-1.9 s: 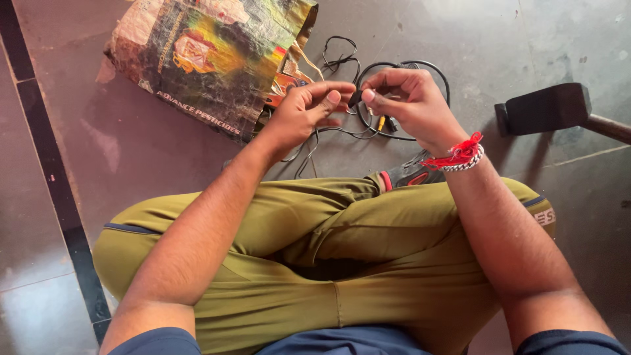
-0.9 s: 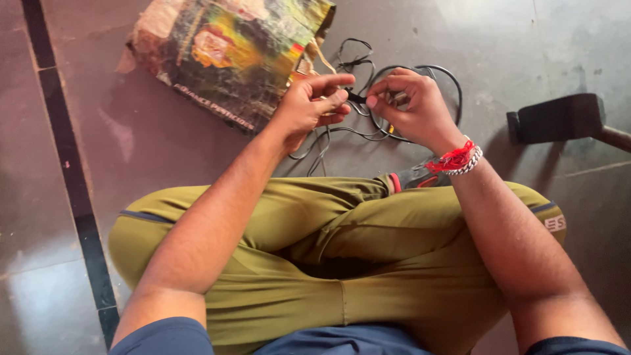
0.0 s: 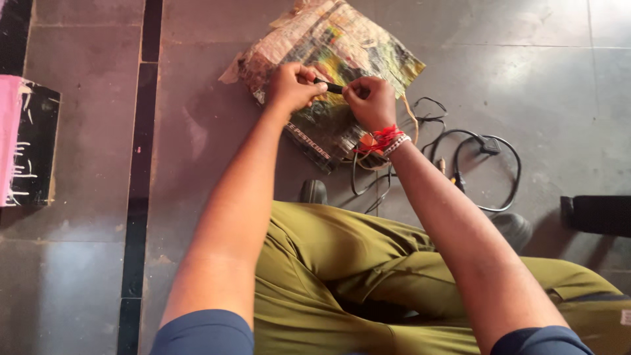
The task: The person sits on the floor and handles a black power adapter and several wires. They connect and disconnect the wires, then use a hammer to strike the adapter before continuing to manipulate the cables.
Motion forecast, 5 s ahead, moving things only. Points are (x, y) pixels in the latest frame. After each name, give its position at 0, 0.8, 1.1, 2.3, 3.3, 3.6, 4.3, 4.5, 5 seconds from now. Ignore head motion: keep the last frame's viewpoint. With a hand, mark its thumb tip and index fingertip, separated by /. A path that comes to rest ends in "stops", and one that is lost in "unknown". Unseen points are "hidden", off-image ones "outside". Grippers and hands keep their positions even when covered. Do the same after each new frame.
piece of black electrical tape: (331, 87) (333, 76) (333, 76) (306, 87) (306, 86) (306, 86) (303, 80) (304, 79) (303, 73)
left hand: (326, 85)/(315, 80) (326, 77)/(310, 71) (323, 80)/(308, 77) (294, 80)/(292, 78) (294, 92)/(302, 82) (293, 94)/(302, 81) (294, 72)/(294, 78) (295, 74)/(293, 75) (290, 67)/(292, 56)
right hand: (345, 88)/(350, 90) (342, 85)/(351, 86) (345, 84)/(354, 89) (380, 116)/(385, 109) (389, 114)/(392, 106) (389, 117)/(387, 110) (389, 117)/(385, 113) stops

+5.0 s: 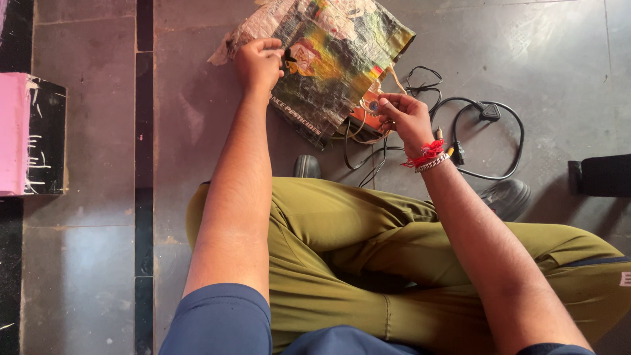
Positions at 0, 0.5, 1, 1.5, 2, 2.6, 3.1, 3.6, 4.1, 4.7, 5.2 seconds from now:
piece of black electrical tape: (287, 57) (283, 44) (280, 29) stops
thin black cable with taped joint: (424, 85) (424, 85) (424, 85) (424, 85) (424, 85) (424, 85) (424, 85) (424, 85) (424, 85) (422, 109) (415, 93)
worn printed pesticide bag: (317, 60) (317, 60) (317, 60) (317, 60) (318, 54) (318, 52) (334, 52) stops
left hand: (279, 53)/(280, 42) (281, 61)/(278, 24) (282, 61)/(242, 12) (348, 108)/(343, 86) (343, 92)/(338, 90) (363, 98)/(352, 74) (421, 277)/(404, 232) (410, 333)/(402, 258) (421, 112)/(408, 110) (413, 113)/(419, 103) (405, 86)/(413, 91)
right hand: (383, 101)/(379, 99) (382, 102)/(378, 97) (382, 102)/(379, 96) (375, 101)/(370, 92) (367, 108)/(368, 95) (366, 111)/(374, 109) (360, 112)/(369, 101) (442, 71)/(451, 58) (413, 145)/(415, 127) (446, 112)/(436, 103) (456, 100)/(462, 76)

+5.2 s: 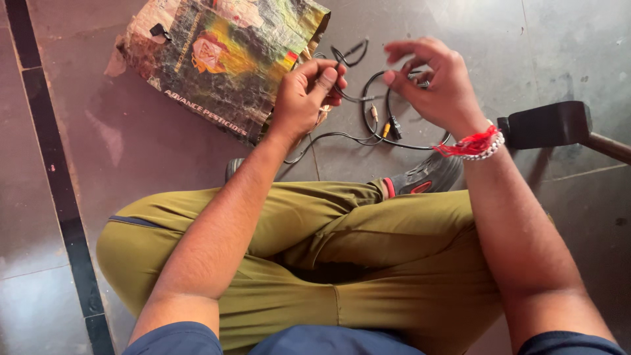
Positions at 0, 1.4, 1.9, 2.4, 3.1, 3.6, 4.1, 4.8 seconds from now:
thin black cable with taped joint: (345, 74) (346, 79) (360, 74) (358, 81) (357, 98) (357, 101) (358, 97) (357, 93)
left hand: (333, 69)/(343, 72) (314, 58)/(330, 57) (355, 87)/(358, 80) (353, 88)/(357, 72) (347, 102)/(351, 92) (336, 106)/(351, 96) (352, 101)/(349, 95) (351, 99)/(346, 93)
right hand: (384, 78)/(386, 52) (372, 98)/(367, 88) (367, 88)/(358, 92) (367, 94)/(363, 111) (366, 106)/(364, 95) (367, 110)/(363, 102) (367, 103)/(364, 94) (366, 101)/(365, 86)

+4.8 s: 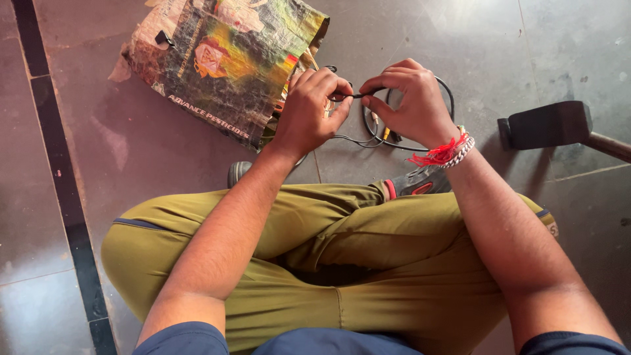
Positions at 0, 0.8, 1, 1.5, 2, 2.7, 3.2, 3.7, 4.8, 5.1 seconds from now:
left hand: (350, 101)/(345, 96) (352, 102)/(348, 96) (353, 104)/(349, 97) (356, 113)/(348, 106) (355, 111)/(348, 105) (356, 109)/(348, 105) (356, 113)/(345, 110) (355, 102)/(346, 105) (350, 98)/(346, 95) (354, 100)/(349, 99)
right hand: (365, 103)/(364, 89) (365, 103)/(363, 91) (366, 101)/(362, 92) (364, 108)/(363, 104) (363, 109)/(362, 103) (364, 108)/(363, 103) (366, 113)/(361, 109) (366, 108)/(364, 102) (368, 88)/(366, 81) (362, 110)/(358, 97)

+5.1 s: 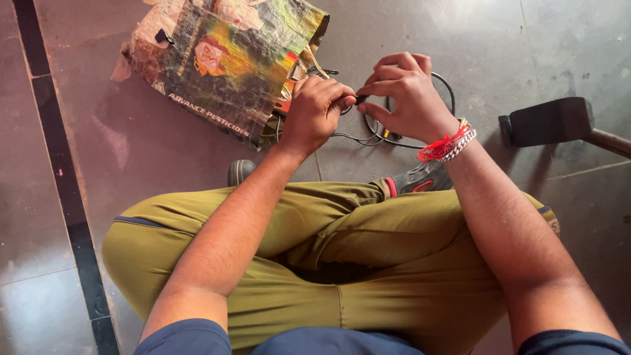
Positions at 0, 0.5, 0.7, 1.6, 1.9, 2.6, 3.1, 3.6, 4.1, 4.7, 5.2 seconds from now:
thin black cable with taped joint: (357, 99) (360, 100) (359, 102) (357, 103) (357, 99) (356, 91) (350, 92) (348, 92) (347, 93) (345, 96) (344, 89)
left hand: (354, 99)/(349, 98) (358, 105)/(353, 100) (359, 108)/(353, 99) (356, 107)/(351, 101) (354, 103)/(347, 101) (350, 95)/(342, 97) (344, 86)/(339, 94) (339, 86)/(337, 95) (337, 85)/(333, 95) (337, 85)/(334, 97) (331, 81)/(331, 95)
right hand: (363, 109)/(359, 95) (370, 107)/(364, 102) (371, 111)/(366, 105) (366, 105)/(365, 98) (367, 98)/(367, 91) (368, 91)/(368, 84) (365, 99)/(360, 95) (365, 102)/(359, 100) stops

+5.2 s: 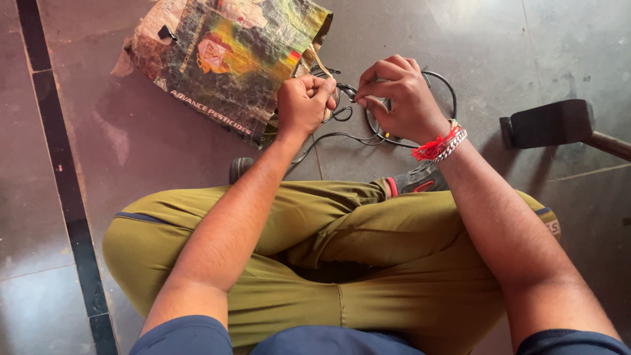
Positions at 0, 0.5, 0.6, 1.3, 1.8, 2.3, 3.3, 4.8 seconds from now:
thin black cable with taped joint: (345, 89) (340, 82) (338, 79) (340, 77) (357, 106) (357, 118) (358, 109) (353, 86)
left hand: (332, 80)/(332, 94) (326, 75)/(331, 88) (322, 74)/(327, 85) (327, 76)/(330, 83) (348, 100)/(347, 101) (347, 108)/(351, 110) (347, 107)/(349, 109) (337, 95)/(333, 102)
right hand: (365, 103)/(360, 101) (358, 102)/(350, 96) (359, 103)/(346, 95) (362, 93)/(358, 69) (366, 90)/(360, 100) (365, 92)/(368, 134) (366, 93)/(361, 107) (378, 68)/(380, 65)

